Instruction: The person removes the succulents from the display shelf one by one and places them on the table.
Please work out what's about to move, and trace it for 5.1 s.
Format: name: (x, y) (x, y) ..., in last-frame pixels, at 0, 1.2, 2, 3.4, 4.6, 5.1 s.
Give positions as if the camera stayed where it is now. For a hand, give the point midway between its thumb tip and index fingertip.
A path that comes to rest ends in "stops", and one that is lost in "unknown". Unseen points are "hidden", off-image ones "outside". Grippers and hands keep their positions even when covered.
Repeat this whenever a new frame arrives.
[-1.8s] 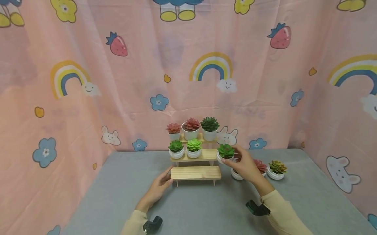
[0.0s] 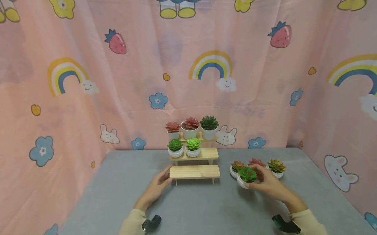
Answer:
green succulent in round white pot: (247, 177) (243, 187) stops
right hand: (250, 174) (245, 183) (246, 184) (248, 172) (235, 172) (220, 163)

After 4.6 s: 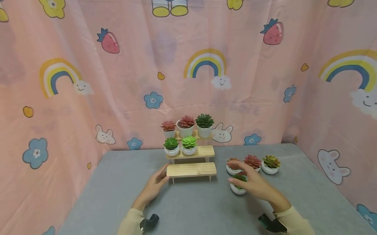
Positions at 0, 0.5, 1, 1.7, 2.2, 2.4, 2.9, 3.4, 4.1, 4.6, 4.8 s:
lime green succulent in white pot: (189, 145) (189, 145) (189, 145) (189, 145) (190, 145) (190, 145) (190, 145) (190, 146) (198, 147) (210, 154) (217, 157)
right hand: (231, 169) (216, 161) (206, 152) (199, 143) (198, 142) (198, 142) (195, 145) (195, 145) (203, 147) (216, 152) (223, 156)

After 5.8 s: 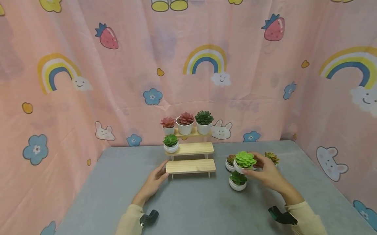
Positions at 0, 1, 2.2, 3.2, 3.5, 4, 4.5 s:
lime green succulent in white pot: (244, 163) (259, 167) (259, 177) stops
right hand: (248, 161) (263, 166) (262, 175) (263, 173) (264, 168) (262, 163) (255, 163)

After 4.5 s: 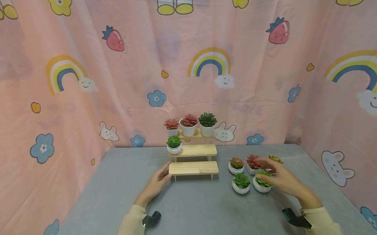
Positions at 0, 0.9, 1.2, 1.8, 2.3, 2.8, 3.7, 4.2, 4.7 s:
green succulent in round white pot: (174, 145) (174, 145) (174, 145) (174, 145) (174, 145) (174, 144) (176, 148) (186, 153) (200, 155)
right hand: (258, 166) (237, 166) (227, 161) (206, 151) (190, 147) (183, 144) (182, 147) (190, 151) (205, 154)

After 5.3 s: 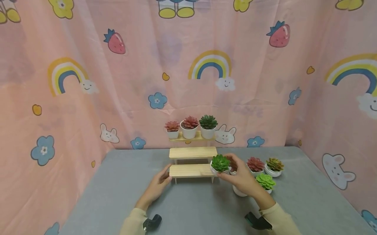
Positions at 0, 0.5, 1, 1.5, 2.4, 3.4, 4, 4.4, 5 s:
green succulent in round white pot: (220, 165) (241, 168) (261, 167) (277, 168) (283, 183) (285, 185) stops
right hand: (224, 163) (244, 166) (263, 164) (280, 165) (287, 179) (287, 180) (288, 168) (283, 163) (270, 165)

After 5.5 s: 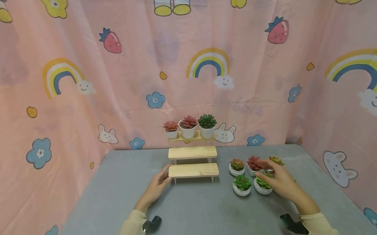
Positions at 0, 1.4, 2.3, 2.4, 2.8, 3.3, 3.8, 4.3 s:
dark green succulent in tall white pot: (207, 126) (207, 126) (207, 126) (207, 126) (207, 126) (209, 127) (216, 129) (221, 139)
right hand: (259, 166) (225, 135) (214, 123) (214, 123) (213, 123) (216, 124) (223, 126) (226, 137)

